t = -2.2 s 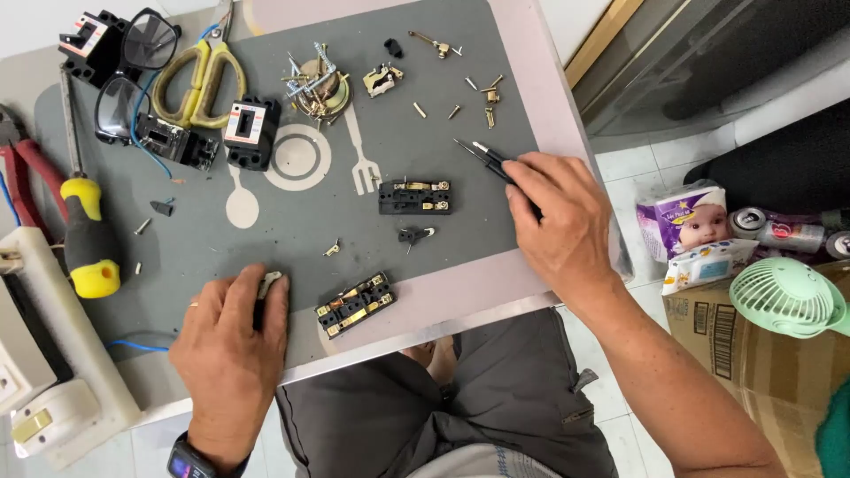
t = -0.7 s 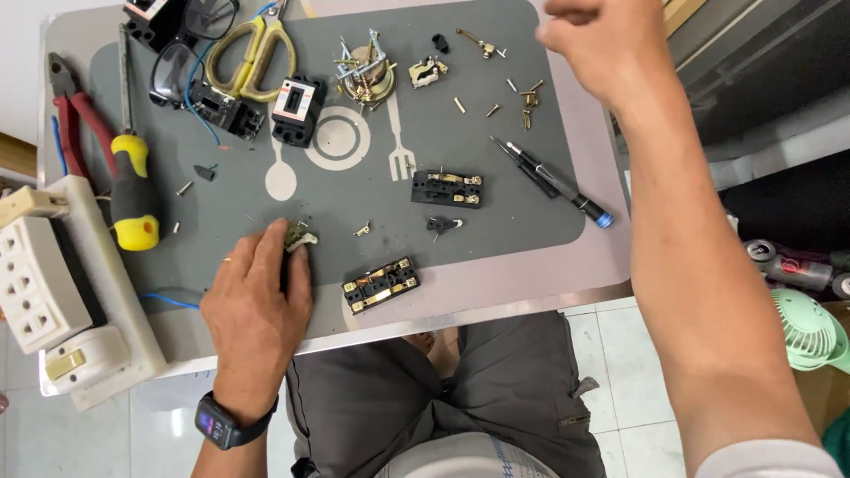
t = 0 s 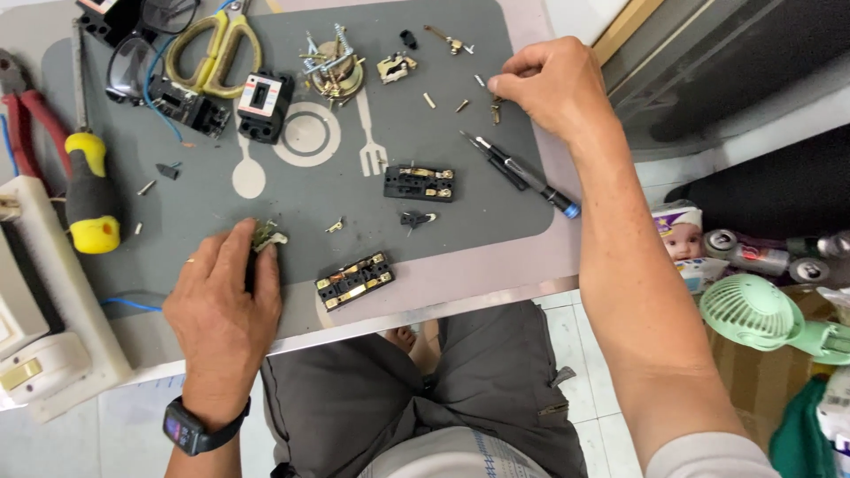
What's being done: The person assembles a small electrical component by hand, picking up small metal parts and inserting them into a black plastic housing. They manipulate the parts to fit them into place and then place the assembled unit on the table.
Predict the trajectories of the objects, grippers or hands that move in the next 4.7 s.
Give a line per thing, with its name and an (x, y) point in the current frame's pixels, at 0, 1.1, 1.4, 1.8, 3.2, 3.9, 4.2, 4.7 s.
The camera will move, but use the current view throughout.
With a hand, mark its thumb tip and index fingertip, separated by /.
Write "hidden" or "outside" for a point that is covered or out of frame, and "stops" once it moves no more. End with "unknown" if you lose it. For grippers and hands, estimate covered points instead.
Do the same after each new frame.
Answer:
metal latch mechanism with white lever: (267, 236) (266, 235) (268, 235) (267, 235) (205, 234) (271, 239) (295, 247) (295, 237)
black plastic housing with copper contacts: (418, 183) (418, 183) (418, 183) (418, 183) (436, 125) (427, 144) stops
left hand: (261, 247)/(250, 222) (257, 244)/(251, 215) (258, 243)/(255, 219) (255, 243)/(255, 220) (205, 250)/(183, 234) (270, 254)/(258, 228) (288, 264)/(289, 233) (290, 255)/(288, 236)
right hand: (494, 86)/(501, 86) (469, 56)/(473, 54) (430, 68)/(410, 45) (420, 70)/(433, 74) (461, 146)/(455, 103) (478, 186)/(479, 173) (433, 230)/(428, 199) (432, 209)/(431, 205)

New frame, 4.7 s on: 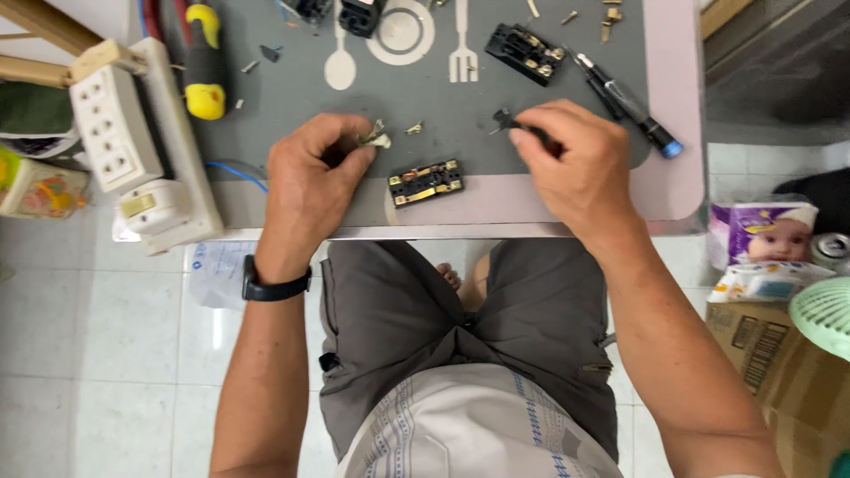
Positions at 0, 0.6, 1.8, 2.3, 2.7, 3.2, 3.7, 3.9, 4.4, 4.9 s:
metal latch mechanism with white lever: (376, 135) (399, 134) (438, 176) (441, 168) (447, 171) (450, 166) (462, 169) (432, 162) (432, 188) (425, 205)
small black toggle lever with spring: (506, 119) (514, 117) (483, 163) (458, 136) (461, 126) (445, 109) (449, 104) (459, 127) (468, 181) (482, 210)
left hand: (368, 153)/(369, 131) (394, 159)/(378, 113) (435, 196)/(433, 148) (434, 179)/(426, 167) (450, 178)/(448, 173) (460, 209)/(439, 147) (466, 192)/(457, 159) (432, 184)/(419, 148) (421, 212)/(425, 177) (415, 226)/(420, 198)
right hand: (516, 126)/(515, 121) (528, 137)/(526, 122) (507, 157)/(496, 140) (466, 151)/(474, 131) (464, 149)/(477, 133) (453, 135)/(459, 102) (475, 114)/(465, 87) (486, 125)/(469, 103) (482, 158)/(469, 159) (499, 173)/(491, 208)

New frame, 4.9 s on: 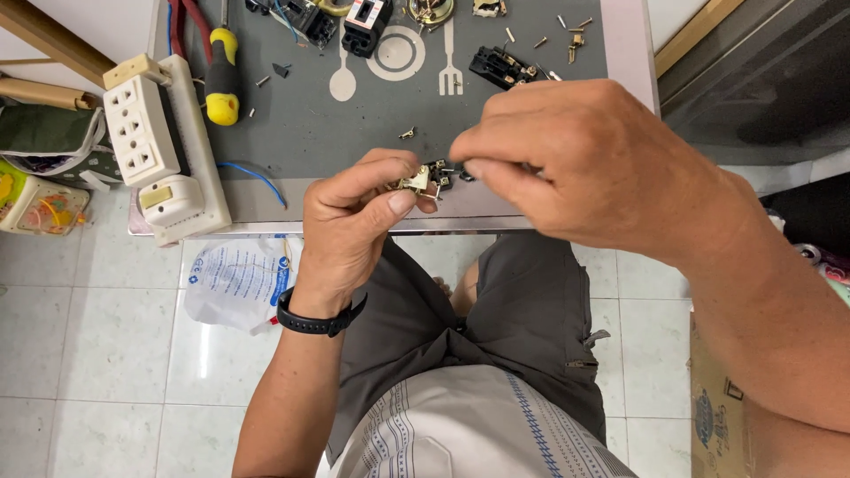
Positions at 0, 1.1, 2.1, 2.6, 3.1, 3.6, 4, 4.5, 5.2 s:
metal latch mechanism with white lever: (418, 182) (413, 207) (412, 214) (409, 216) (400, 220) (410, 212) (420, 192) (422, 189) (428, 163)
small black toggle lever with spring: (465, 171) (417, 185) (432, 212) (429, 217) (424, 220) (432, 209) (445, 180) (440, 178) (430, 143)
left hand: (410, 199)/(414, 176) (400, 218)/(409, 188) (415, 237)/(405, 198) (413, 247)/(400, 196) (406, 246)/(396, 205) (422, 232)/(408, 204) (431, 212)/(412, 184) (418, 203)/(408, 173) (412, 177)/(406, 131)
right hand: (479, 142)/(473, 172) (436, 185)/(418, 203) (435, 203)/(407, 200) (430, 214)/(416, 196) (421, 211)/(410, 201) (429, 218)/(419, 203) (443, 191)/(450, 166) (443, 174)/(446, 154) (440, 152)/(438, 137)

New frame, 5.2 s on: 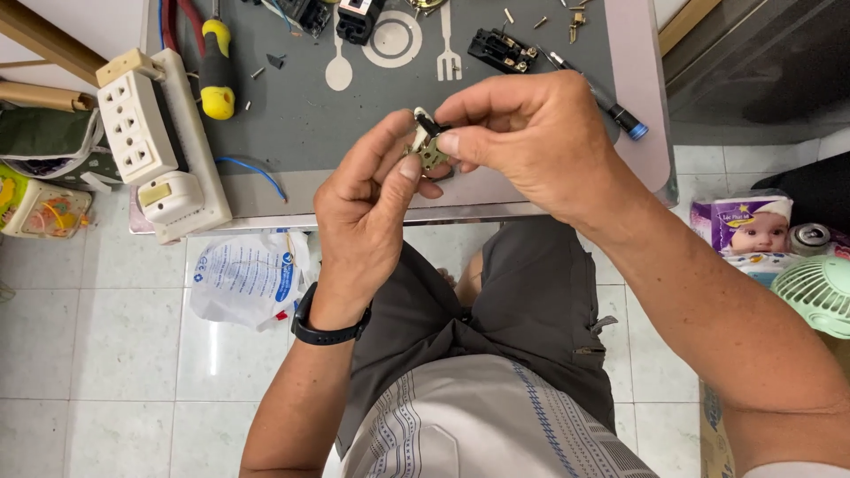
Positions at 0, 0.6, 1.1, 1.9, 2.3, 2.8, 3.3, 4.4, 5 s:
metal latch mechanism with white lever: (428, 147) (423, 150) (430, 161) (457, 122) (437, 138) (428, 144) (419, 153) (410, 153) (428, 138)
small black toggle lever with spring: (429, 126) (423, 134) (422, 138) (474, 102) (451, 126) (438, 132) (426, 145) (419, 147) (449, 124)
black plastic housing with long brass strip: (398, 169) (398, 169) (398, 169) (398, 169) (415, 156) (409, 159) (406, 163) (393, 172) (396, 169)
left hand: (411, 162)/(404, 115) (417, 171)/(404, 110) (422, 178)/(413, 109) (397, 155)/(375, 80) (393, 186)/(393, 124) (390, 185)/(392, 124) (389, 185)/(391, 122) (393, 189)/(393, 131) (402, 158)/(415, 150)
right hand: (440, 136)/(437, 120) (446, 157)/(432, 125) (461, 132)/(436, 128) (465, 124)/(463, 104) (449, 142)/(445, 125) (442, 146)/(432, 129) (431, 155)/(419, 145) (425, 154)/(414, 148) (445, 140)/(443, 121)

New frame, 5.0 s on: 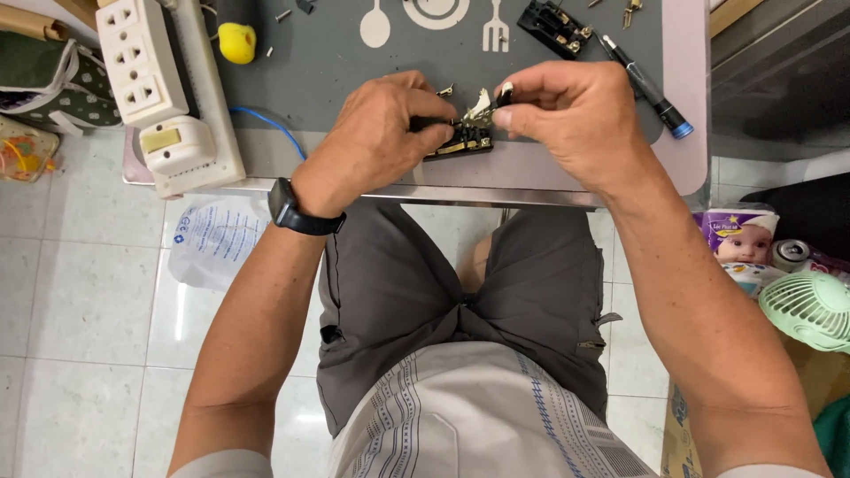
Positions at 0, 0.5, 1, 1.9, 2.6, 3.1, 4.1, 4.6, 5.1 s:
metal latch mechanism with white lever: (477, 110) (465, 117) (468, 110) (447, 125) (445, 129) (472, 108) (494, 107) (522, 97) (519, 100)
small black toggle lever with spring: (502, 97) (486, 107) (490, 101) (461, 117) (457, 120) (490, 95) (516, 96) (546, 84) (541, 93)
black plastic housing with long brass strip: (457, 138) (457, 138) (460, 136) (444, 140) (442, 143) (455, 143) (472, 133) (481, 117) (494, 123)
left hand: (444, 129)/(457, 122) (441, 127)/(458, 126) (441, 129)/(458, 113) (428, 160)/(440, 95) (435, 158)/(444, 100) (428, 159)/(443, 103) (428, 157)/(435, 89) (504, 182)/(464, 106) (455, 149)/(466, 72)
right hand: (495, 114)/(496, 93) (482, 121)/(479, 104) (488, 113)/(484, 100) (464, 126)/(452, 117) (464, 127)/(450, 123) (489, 111)/(481, 97) (509, 110)/(506, 95) (540, 101)/(535, 86) (539, 105)/(533, 96)

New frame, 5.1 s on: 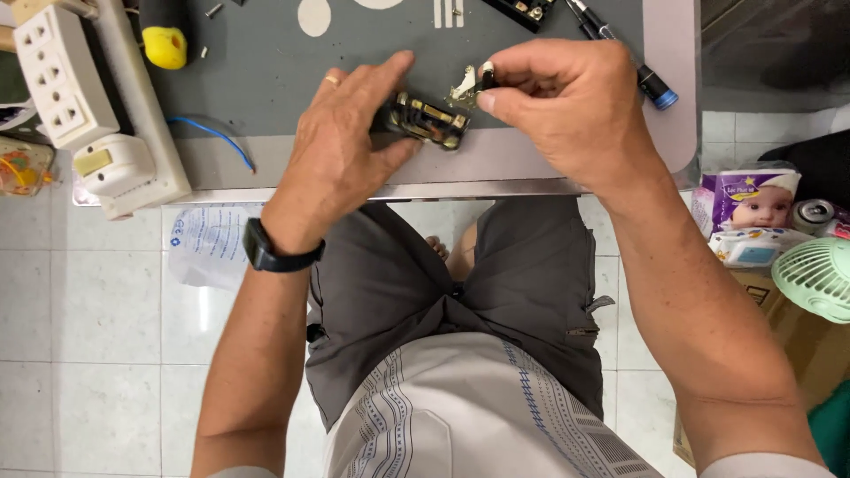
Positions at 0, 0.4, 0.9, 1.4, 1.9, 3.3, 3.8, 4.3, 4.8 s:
metal latch mechanism with white lever: (465, 88) (452, 109) (442, 114) (438, 116) (440, 117) (445, 114) (454, 105) (473, 94) (477, 100)
small black toggle lever with spring: (487, 77) (470, 97) (451, 108) (446, 109) (449, 110) (451, 94) (464, 82) (498, 83) (498, 90)
black plastic housing with long brass strip: (428, 121) (432, 134) (430, 133) (430, 133) (431, 133) (433, 134) (434, 135) (445, 135) (409, 131)
left hand: (409, 144)/(407, 59) (417, 158)/(410, 89) (417, 158)/(409, 89) (419, 158)/(409, 88) (420, 159)/(408, 88) (415, 158)/(410, 91) (419, 160)/(415, 90) (482, 145)/(419, 60) (436, 167)/(379, 70)
right hand: (487, 91)/(478, 81) (469, 111)/(461, 97) (464, 112)/(455, 117) (453, 114)/(440, 116) (468, 108)/(447, 120) (463, 111)/(440, 107) (470, 101)/(453, 91) (496, 100)/(489, 76) (501, 104)/(489, 87)

